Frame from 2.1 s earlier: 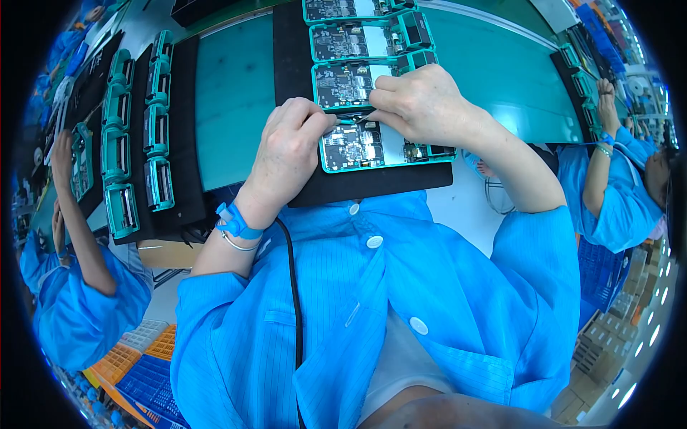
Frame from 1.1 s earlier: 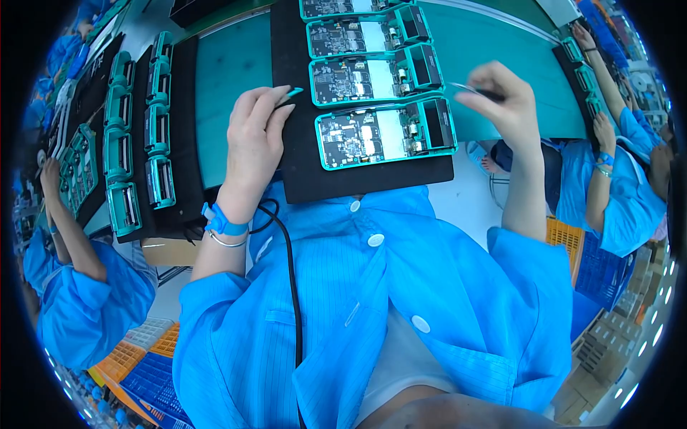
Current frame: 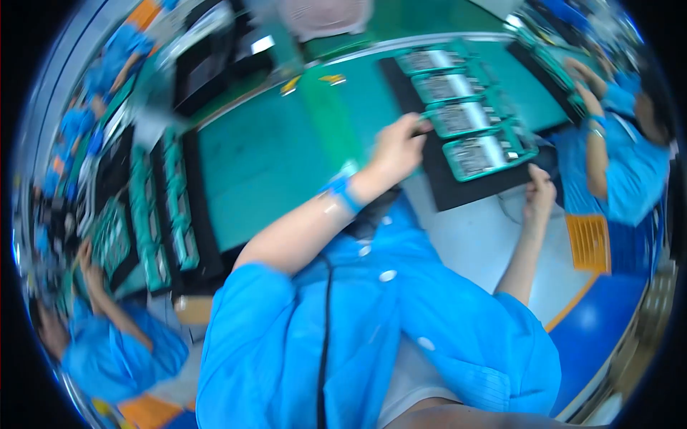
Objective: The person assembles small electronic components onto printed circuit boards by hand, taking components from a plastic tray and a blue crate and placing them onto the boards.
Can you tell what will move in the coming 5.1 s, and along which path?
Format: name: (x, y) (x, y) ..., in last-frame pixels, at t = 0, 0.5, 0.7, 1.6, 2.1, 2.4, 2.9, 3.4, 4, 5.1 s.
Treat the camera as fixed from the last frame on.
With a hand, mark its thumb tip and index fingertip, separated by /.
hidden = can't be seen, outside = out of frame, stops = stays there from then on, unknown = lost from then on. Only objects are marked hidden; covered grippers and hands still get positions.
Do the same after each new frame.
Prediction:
black foam tray with four teal circuit-board housings: (456, 116) (434, 120) stops
black foam tray with four teal circuit-board housings: (146, 214) (146, 214) (146, 214) (182, 211) (290, 165) stops
black foam tray with four teal circuit-board housings: (182, 198) (182, 198) (182, 198) (226, 178) (358, 128) (365, 131) stops
metal tweezers: (482, 163) (349, 151) (273, 151) (247, 139) (407, 102) (410, 64) (267, 81) (259, 95) (261, 97) (265, 96)
small teal plastic pry stick: (422, 118) (270, 224) (108, 269) (176, 238) (219, 220) (215, 164) (247, 102) (249, 108) (249, 109) (251, 114)
left hand: (420, 139)/(425, 127) (271, 228)/(268, 212) (112, 262)/(109, 257) (158, 264)/(151, 256) (244, 232)/(230, 214) (220, 181)/(213, 168) (240, 108)/(239, 103) (242, 114)/(241, 111) stops
right hand: (532, 167)/(534, 171) (418, 140)/(403, 144) (256, 169)/(256, 176) (232, 165)/(242, 164) (387, 120)/(392, 123) (405, 69)/(405, 79) (271, 80)/(276, 70) (262, 90)/(271, 78) stops

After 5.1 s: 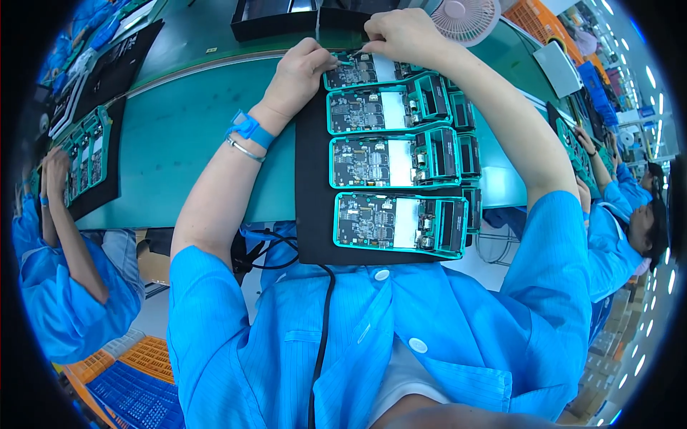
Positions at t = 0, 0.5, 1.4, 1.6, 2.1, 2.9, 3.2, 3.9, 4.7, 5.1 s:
metal tweezers: (362, 50) (370, 80) (365, 85) (364, 86) (359, 83) (367, 99) (369, 125) (369, 128) stops
small teal plastic pry stick: (341, 62) (344, 88) (344, 93) (343, 94) (341, 94) (339, 114) (344, 133) (340, 134) (343, 139) (345, 141)
left hand: (333, 63)/(330, 61) (332, 92)/(332, 87) (329, 96)/(331, 92) (329, 98)/(332, 95) (326, 99)/(331, 95) (325, 117)/(325, 111) (329, 139)/(331, 132) (326, 143)/(329, 137) (323, 145)/(331, 139) (326, 150)/(334, 143)
right hand: (368, 45)/(379, 37) (375, 78)/(387, 69) (371, 82)/(382, 75) (370, 83)/(381, 76) (368, 84)/(385, 78) (376, 98)/(394, 87) (379, 122)/(390, 111) (379, 128)/(397, 118) (375, 126)/(377, 113) (376, 126)/(377, 112)

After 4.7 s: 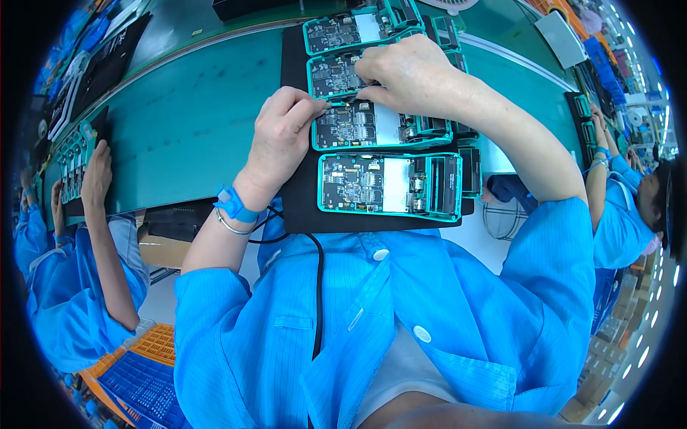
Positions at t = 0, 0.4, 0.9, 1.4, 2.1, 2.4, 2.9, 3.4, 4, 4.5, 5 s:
metal tweezers: (356, 93) (356, 94) (357, 94) (356, 95) (371, 148) (368, 151) (365, 155) (359, 154) (362, 155) (372, 150) (476, 236)
small teal plastic pry stick: (334, 104) (335, 106) (335, 106) (336, 108) (342, 152) (344, 158) (344, 159) (342, 158) (344, 162) (347, 166) (275, 90)
left hand: (313, 111)/(320, 105) (317, 117)/(323, 108) (315, 117)/(324, 108) (315, 115)/(324, 109) (322, 158)/(328, 152) (319, 168)/(328, 160) (320, 167)/(329, 160) (320, 168)/(328, 161) (318, 169)/(330, 163) (317, 167)/(332, 164) (283, 110)/(275, 85)
right hand: (367, 89)/(369, 76) (367, 89)/(368, 75) (367, 92)/(373, 79) (369, 92)/(380, 82) (388, 143)/(397, 129) (385, 148)/(391, 134) (381, 155)/(383, 136) (386, 148)/(374, 136) (377, 150)/(385, 139) (392, 145)/(393, 128) (462, 244)/(465, 240)

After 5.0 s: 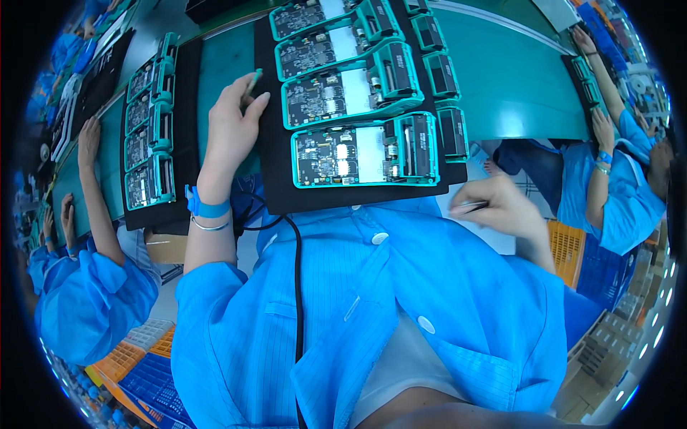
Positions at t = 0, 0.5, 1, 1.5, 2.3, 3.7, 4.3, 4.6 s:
black foam tray with four teal circuit-board housings: (343, 84) (341, 82) (380, 100) (460, 66) (476, 43) stops
metal tweezers: (472, 206) (436, 197) (499, 219) (540, 162) (469, 34) (294, 3) stops
small teal plastic pry stick: (254, 79) (224, 79) (214, 70) outside (257, 5) (273, 13) stops
left hand: (264, 96)/(254, 75) (255, 74)/(259, 65) (256, 59)/(264, 45) (406, 17)/(393, 19) (248, 9)/(253, 2) (263, 18)/(263, 14) stops
right hand: (457, 215)/(461, 210) (408, 196)/(404, 196) (455, 213)/(453, 199) (511, 151)/(510, 150) (481, 43)/(480, 40) (298, 2)/outside stops

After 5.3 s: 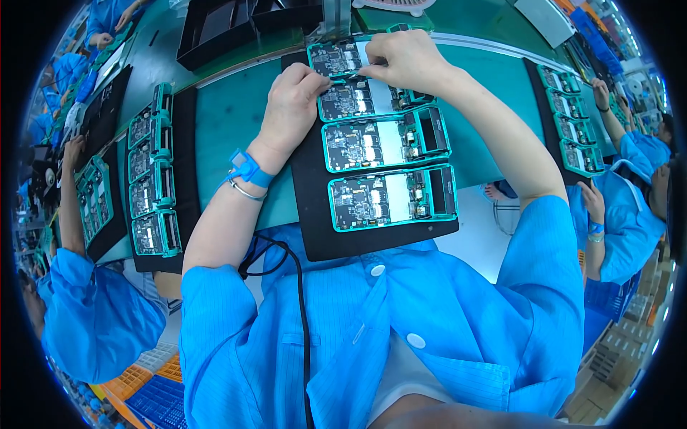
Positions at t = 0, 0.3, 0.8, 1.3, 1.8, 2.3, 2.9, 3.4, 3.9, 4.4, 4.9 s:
metal tweezers: (357, 72) (355, 77) (354, 77) (353, 77) (353, 78) (353, 78) (362, 115) stops
small teal plastic pry stick: (336, 82) (336, 85) (335, 84) (335, 84) (335, 85) (339, 91) (343, 124) stops
left hand: (324, 88)/(325, 84) (320, 89)/(324, 86) (320, 88)/(325, 84) (319, 88)/(325, 84) (319, 89)/(327, 85) (325, 96)/(326, 94) (326, 130)/(331, 127) (327, 134)/(331, 129) unknown
right hand: (365, 71)/(380, 62) (360, 77)/(378, 68) (360, 76)/(373, 67) (359, 76)/(373, 68) (360, 78)/(374, 69) (359, 77)/(375, 68) (371, 114)/(385, 103) (369, 117)/(383, 107) stops

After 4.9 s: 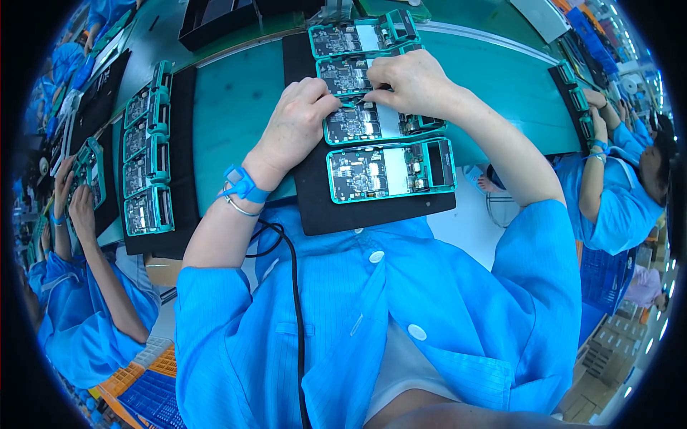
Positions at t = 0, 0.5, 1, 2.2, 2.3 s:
metal tweezers: (363, 99) (378, 115) (375, 145) stops
small teal plastic pry stick: (347, 104) (340, 132) (352, 150) stops
left hand: (326, 110)/(336, 105) (328, 137)/(333, 133) (332, 158)/(340, 152) stops
right hand: (373, 97)/(386, 90) (385, 116)/(397, 105) (388, 142)/(401, 132) (383, 146)/(391, 133) (383, 146)/(391, 133)

